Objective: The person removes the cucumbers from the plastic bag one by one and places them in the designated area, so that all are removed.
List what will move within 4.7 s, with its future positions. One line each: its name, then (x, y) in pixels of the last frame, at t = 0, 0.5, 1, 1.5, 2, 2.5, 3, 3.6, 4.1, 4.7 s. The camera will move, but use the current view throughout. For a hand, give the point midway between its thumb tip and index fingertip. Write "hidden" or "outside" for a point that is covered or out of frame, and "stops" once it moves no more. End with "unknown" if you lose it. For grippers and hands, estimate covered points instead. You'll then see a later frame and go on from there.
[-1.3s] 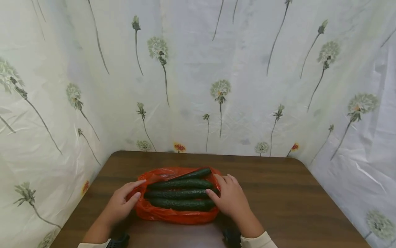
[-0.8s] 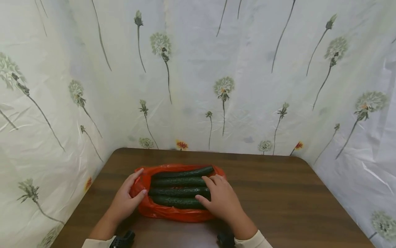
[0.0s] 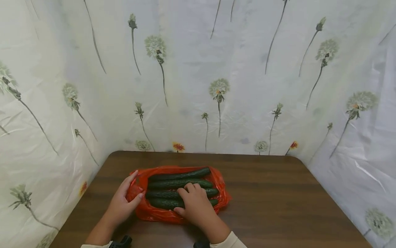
green cucumber: (182, 205) (182, 205) (183, 204) (183, 204) (185, 204) (186, 202) (187, 198) (194, 195) (207, 193) (217, 190)
right hand: (184, 198) (181, 205) (182, 204) (181, 205) (183, 203) (185, 203) (188, 198) (198, 196) (211, 193) (220, 190)

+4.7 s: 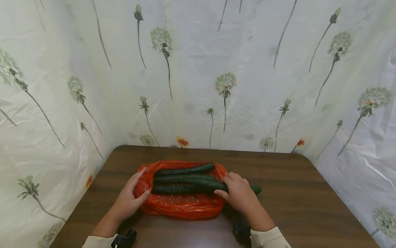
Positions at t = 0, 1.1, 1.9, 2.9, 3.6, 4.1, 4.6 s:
green cucumber: (222, 187) (251, 184) (271, 183) (276, 178) (273, 180) stops
right hand: (224, 186) (251, 184) (268, 182) (273, 178) (271, 178) (263, 173) (244, 171)

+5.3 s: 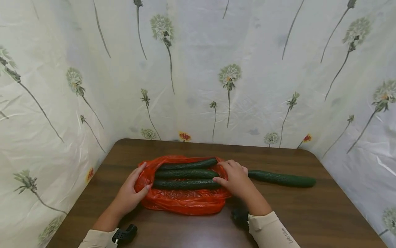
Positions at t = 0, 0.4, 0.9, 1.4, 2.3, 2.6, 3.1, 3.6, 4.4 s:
right hand: (222, 170) (213, 172) (200, 176) (193, 181) (191, 185) (191, 186) (193, 187) (194, 186) (195, 183)

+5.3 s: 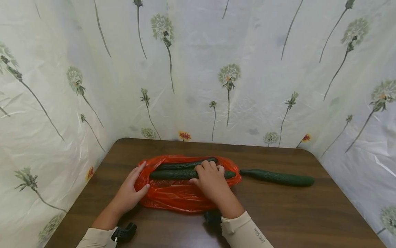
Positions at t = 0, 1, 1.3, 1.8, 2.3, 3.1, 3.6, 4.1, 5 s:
green cucumber: (193, 175) (187, 176) (189, 174) (197, 174) (210, 175) (235, 177) (248, 179) (260, 183) (277, 186)
right hand: (200, 175) (196, 176) (198, 173) (205, 173) (216, 175) (238, 174) (251, 179) (262, 181) (275, 183)

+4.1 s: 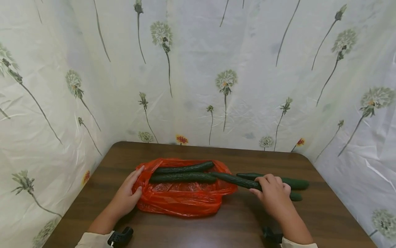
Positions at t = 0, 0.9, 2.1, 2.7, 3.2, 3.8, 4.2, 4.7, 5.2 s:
green cucumber: (256, 186) (273, 188) (278, 187) stops
right hand: (258, 184) (271, 186) (278, 185) (279, 187) (279, 187) (275, 183) (262, 183) (235, 183) (208, 172)

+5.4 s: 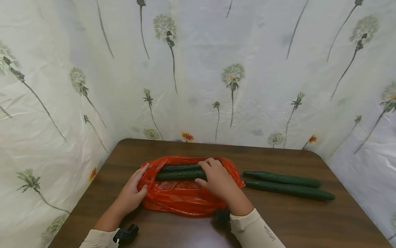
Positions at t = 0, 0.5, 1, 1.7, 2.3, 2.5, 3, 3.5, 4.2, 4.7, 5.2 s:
green cucumber: (189, 175) (189, 175) (189, 176) (190, 178) (191, 180) (191, 179) (191, 179) (191, 176) (190, 173) (189, 171) (201, 170)
right hand: (204, 171) (193, 170) (189, 173) (190, 176) (192, 178) (192, 178) (192, 177) (193, 174) (192, 172) (193, 170) (206, 169)

